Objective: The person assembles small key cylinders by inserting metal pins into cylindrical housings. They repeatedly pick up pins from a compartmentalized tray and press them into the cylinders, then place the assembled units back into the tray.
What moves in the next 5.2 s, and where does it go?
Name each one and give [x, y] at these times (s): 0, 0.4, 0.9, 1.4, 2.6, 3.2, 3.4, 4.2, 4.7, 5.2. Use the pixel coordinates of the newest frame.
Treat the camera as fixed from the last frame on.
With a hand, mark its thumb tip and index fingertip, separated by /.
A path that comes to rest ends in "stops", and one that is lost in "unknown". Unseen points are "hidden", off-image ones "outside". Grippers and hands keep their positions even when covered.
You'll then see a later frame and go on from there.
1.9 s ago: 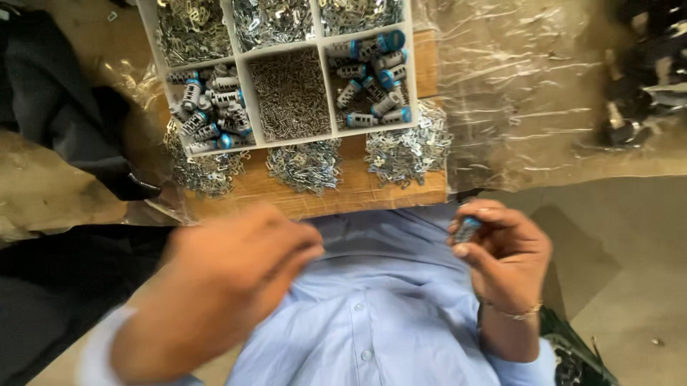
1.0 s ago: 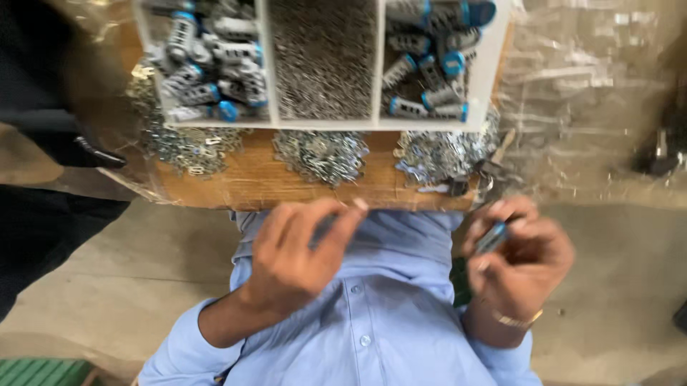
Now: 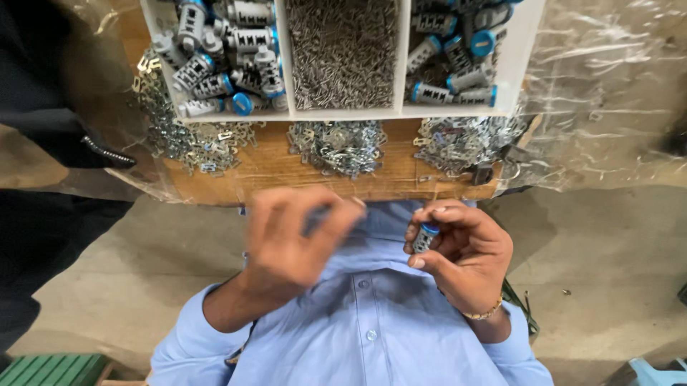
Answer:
grey lock cylinder with blue cap: [424, 238] [409, 234] [446, 254] [413, 237] [398, 251] [401, 247] [397, 241] [381, 232] [369, 266] [388, 237]
left hand: [344, 223]/[355, 204] [382, 254]/[403, 241] [398, 210]/[413, 188] [388, 251]/[395, 245] [341, 206]/[347, 180] [335, 207]/[326, 175] [328, 210]/[313, 176] [317, 236]/[318, 224] [352, 271]/[353, 253] [308, 220]/[310, 208]
right hand: [413, 256]/[435, 221] [401, 258]/[411, 226] [432, 268]/[454, 235] [405, 258]/[417, 228] [390, 267]/[400, 233] [392, 266]/[403, 230] [389, 263]/[399, 228] [377, 252]/[388, 211] [372, 274]/[369, 242] [385, 254]/[391, 219]

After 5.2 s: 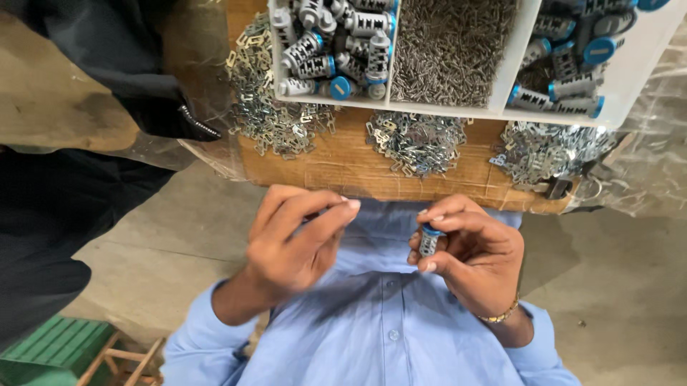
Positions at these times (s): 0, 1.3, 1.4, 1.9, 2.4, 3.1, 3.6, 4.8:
grey lock cylinder with blue cap: [428, 241] [429, 239] [435, 244] [362, 286] [403, 272] [434, 252] [438, 248] [437, 255]
left hand: [355, 214]/[362, 201] [385, 247]/[389, 241] [411, 256]/[417, 249] [361, 299]/[360, 268] [398, 288]/[398, 250] [422, 261]/[418, 244] [424, 261]/[421, 237] [410, 249]/[403, 241]
right hand: [423, 258]/[435, 224] [425, 262]/[440, 227] [427, 262]/[439, 228] [373, 306]/[369, 276] [405, 293]/[408, 260] [415, 254]/[453, 246] [418, 254]/[454, 237] [432, 273]/[443, 237]

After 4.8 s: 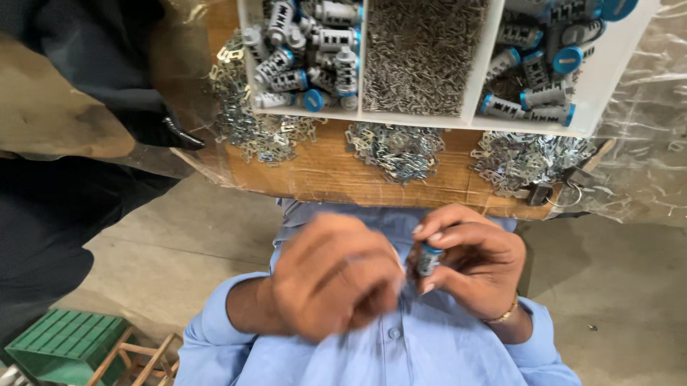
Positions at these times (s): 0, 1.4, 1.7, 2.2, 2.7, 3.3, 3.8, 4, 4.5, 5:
grey lock cylinder with blue cap: [428, 258] [419, 233] [417, 236] [390, 257] [420, 236] [405, 251] [598, 264] [583, 252] [406, 229] hidden
grey lock cylinder with blue cap: [501, 62] [501, 62] [501, 62] [501, 62] [501, 62] [501, 62] [501, 62] [501, 62] [501, 62] [522, 60]
black-headed keys on a ring: [556, 190] [556, 190] [556, 190] [556, 190] [556, 190] [556, 190] [568, 181] [591, 243] [327, 223] hidden
left hand: [395, 254]/[387, 246] [326, 219]/[330, 207] [388, 252]/[389, 242] [381, 258]/[377, 236] [338, 208]/[334, 202] [389, 275]/[399, 263] [494, 198]/[513, 175] [503, 221]/[517, 196] [360, 228]/[344, 216] [390, 201]/[404, 178]
right hand: [423, 276]/[435, 241] [410, 253]/[426, 213] [412, 253]/[426, 216] [396, 275]/[397, 243] [412, 255]/[423, 219] [403, 267]/[407, 239] [607, 279]/[614, 257] [599, 272]/[597, 239] [403, 237]/[417, 219] [471, 204]/[496, 166]

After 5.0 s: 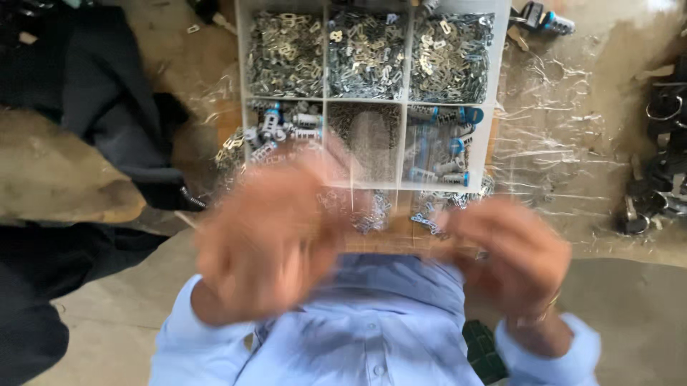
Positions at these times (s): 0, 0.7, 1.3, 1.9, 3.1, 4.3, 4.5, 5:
grey lock cylinder with blue cap: [431, 146] [449, 144] [403, 135] [416, 142] [405, 150] stops
left hand: [352, 244]/[357, 224] [354, 151]/[361, 129] [356, 160]/[363, 139] [394, 153]/[393, 135] [388, 158]/[373, 155] [381, 169]/[362, 160] [381, 159]/[362, 153] [398, 159]/[374, 143]
right hand: [423, 251]/[435, 218] [447, 164]/[440, 149] [408, 162]/[419, 112] [417, 165]/[434, 138] [407, 168]/[427, 147] [407, 165]/[419, 137] [403, 167]/[424, 146] [401, 166]/[423, 148]

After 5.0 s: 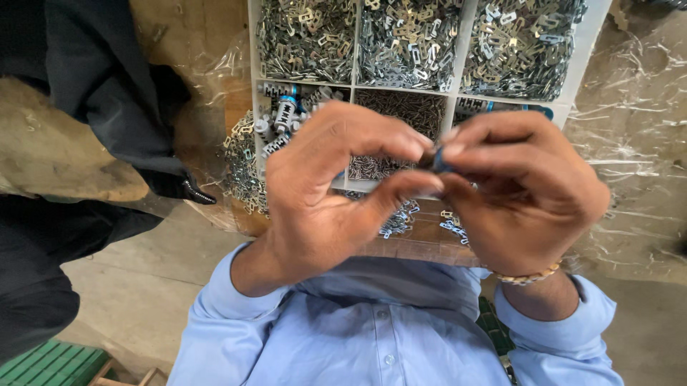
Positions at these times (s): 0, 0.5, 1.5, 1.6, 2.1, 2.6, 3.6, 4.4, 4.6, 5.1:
grey lock cylinder with blue cap: [439, 161] [447, 138] [446, 161] [443, 162] [446, 168] [402, 223] [467, 278] [553, 248] [563, 268] [419, 291]
left hand: [432, 164]/[406, 146] [408, 151]/[409, 135] [415, 170]/[402, 164] [414, 174]/[399, 168] [415, 172]/[392, 167] [392, 220]/[383, 195] unknown
right hand: [432, 164]/[462, 146] [444, 150]/[472, 120] [434, 166]/[471, 153] [432, 167]/[464, 157] [429, 174]/[473, 158] [406, 211]/[421, 202] [455, 290]/[482, 274] [527, 255]/[569, 242] [540, 284]/[586, 268] [413, 307]/[430, 275]

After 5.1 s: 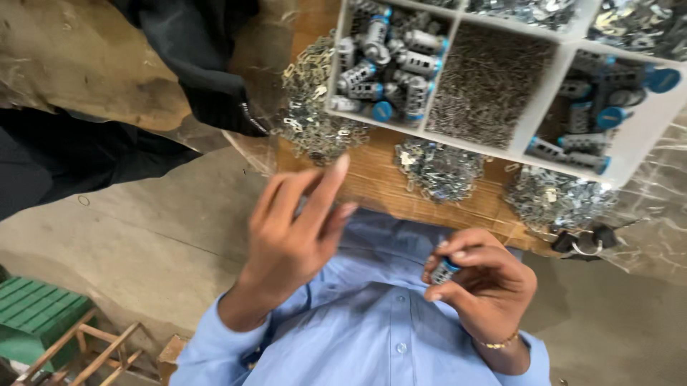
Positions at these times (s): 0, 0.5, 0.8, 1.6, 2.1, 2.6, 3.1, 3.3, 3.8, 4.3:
grey lock cylinder with blue cap: [443, 271] [424, 266] [422, 256] [399, 265] [412, 265] [423, 265] [425, 290] [458, 283] [464, 298] [443, 277]
left hand: [353, 201]/[352, 167] [367, 204]/[371, 189] [389, 247]/[395, 242] [379, 258]/[388, 252] [382, 219]/[368, 181] [340, 224]/[353, 214] [402, 287]/[423, 272] [449, 260]/[466, 231] [441, 233]/[451, 206] [434, 285]/[448, 274]
right hand: [434, 286]/[458, 256] [412, 279]/[433, 248] [415, 271]/[433, 241] [394, 278]/[404, 246] [402, 283]/[412, 249] [414, 281]/[434, 250] [416, 302]/[431, 275] [439, 307]/[462, 277] [450, 308]/[476, 282] [431, 291]/[450, 260]

